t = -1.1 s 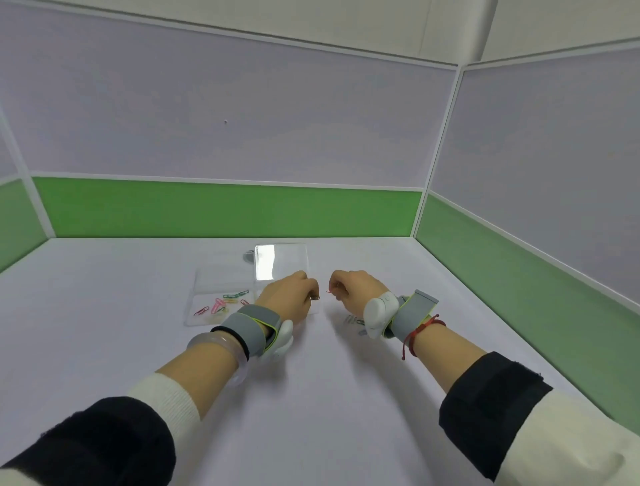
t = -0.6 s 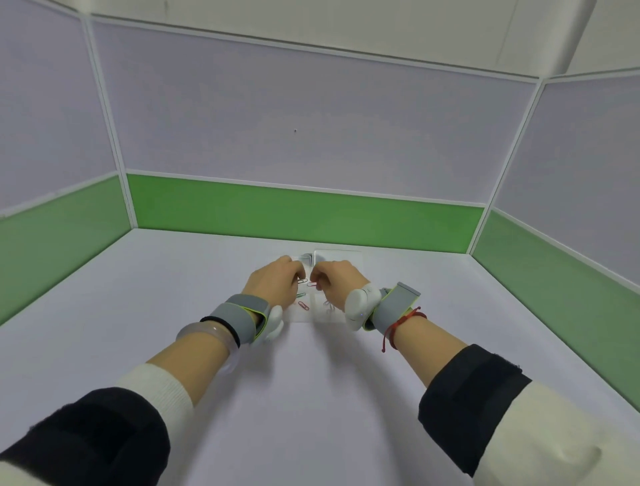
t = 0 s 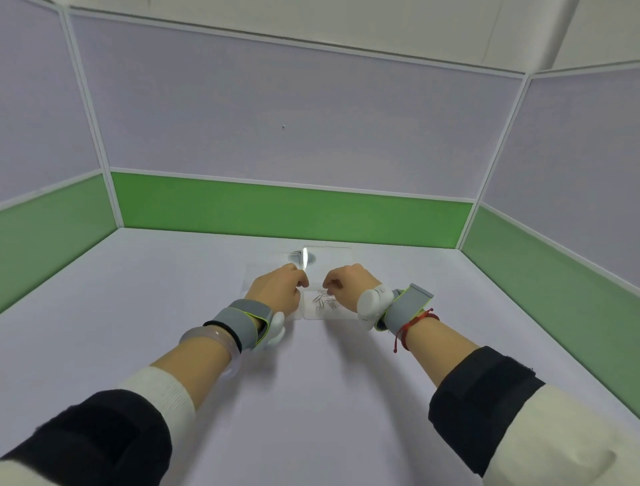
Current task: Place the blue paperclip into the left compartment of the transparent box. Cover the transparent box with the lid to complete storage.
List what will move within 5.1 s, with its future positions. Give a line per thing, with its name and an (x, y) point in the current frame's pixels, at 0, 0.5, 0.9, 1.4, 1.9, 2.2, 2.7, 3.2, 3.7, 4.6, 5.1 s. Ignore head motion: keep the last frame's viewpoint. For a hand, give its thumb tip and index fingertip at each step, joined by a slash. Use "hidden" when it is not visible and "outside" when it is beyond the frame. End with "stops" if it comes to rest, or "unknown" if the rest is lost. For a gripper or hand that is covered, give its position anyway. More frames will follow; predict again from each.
blue paperclip: (413, 343) (413, 343) (413, 343) (413, 343) (413, 343) (413, 343) (413, 343) (413, 343) (413, 343) (413, 340) (408, 317)
dark paperclip: hidden (412, 333) (412, 333) (412, 333) (412, 333) (412, 333) (412, 333) (412, 333) (412, 333) (412, 333) (405, 314)
silver paperclip: hidden hidden hidden hidden (398, 329) (396, 319) (354, 293) (346, 295) hidden hidden hidden
silver paperclip: hidden hidden hidden (395, 329) (393, 323) (392, 320) (351, 295) hidden hidden hidden hidden
left hand: (290, 283)/(305, 280) (358, 302)/(368, 300) (394, 316)/(381, 314) (390, 317)/(385, 317) (383, 320)/(384, 313) (378, 312)/(382, 306) (335, 288)/(345, 284) (332, 268)/(335, 270) (364, 280)/(364, 280) (395, 322)/(393, 326) (391, 308)/(390, 310)
right hand: (337, 280)/(325, 286) (409, 298)/(394, 300) (410, 318)/(403, 314) (411, 326)/(398, 325) (412, 327)/(402, 325) (413, 317)/(399, 313) (372, 291)/(361, 293) (367, 282)/(352, 286) (406, 285)/(389, 288) (408, 336)/(412, 337) (412, 313)/(409, 315)

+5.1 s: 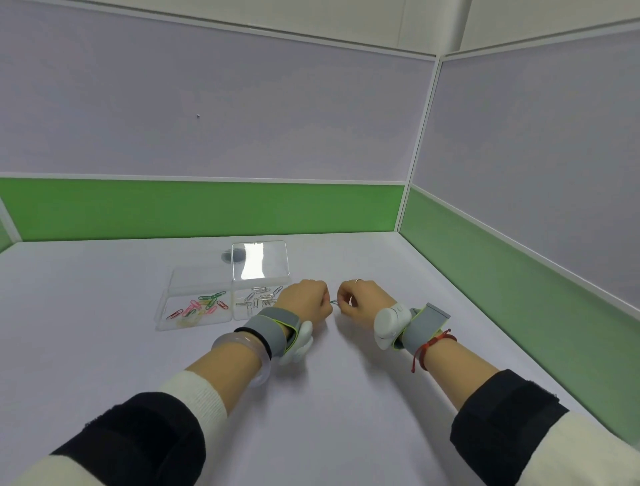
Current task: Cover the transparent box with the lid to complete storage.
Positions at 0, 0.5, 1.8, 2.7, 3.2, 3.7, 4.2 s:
clear hinged box of colored paperclips: (198, 296) (198, 296) (205, 294) (209, 295) (203, 315) (216, 318) (220, 311)
clear hinged box of silver paperclips: (261, 280) (261, 280) (261, 280) (261, 280) (261, 280) (261, 280) (269, 289)
blue paperclip: (337, 305) (277, 282) hidden hidden hidden hidden hidden
dark paperclip: (332, 302) (265, 278) hidden hidden hidden hidden hidden
left hand: (322, 297)/(322, 299) (252, 275)/(255, 279) (167, 291)/(166, 286) (163, 299)/(169, 289) (182, 268)/(186, 265) (207, 304)/(212, 298) (202, 305)/(212, 300)
right hand: (343, 300)/(341, 302) (290, 276)/(285, 280) (211, 247)/(214, 236) (218, 230)/(231, 247) (212, 296)/(219, 303) (220, 310)/(218, 309) (248, 252)/(268, 241)

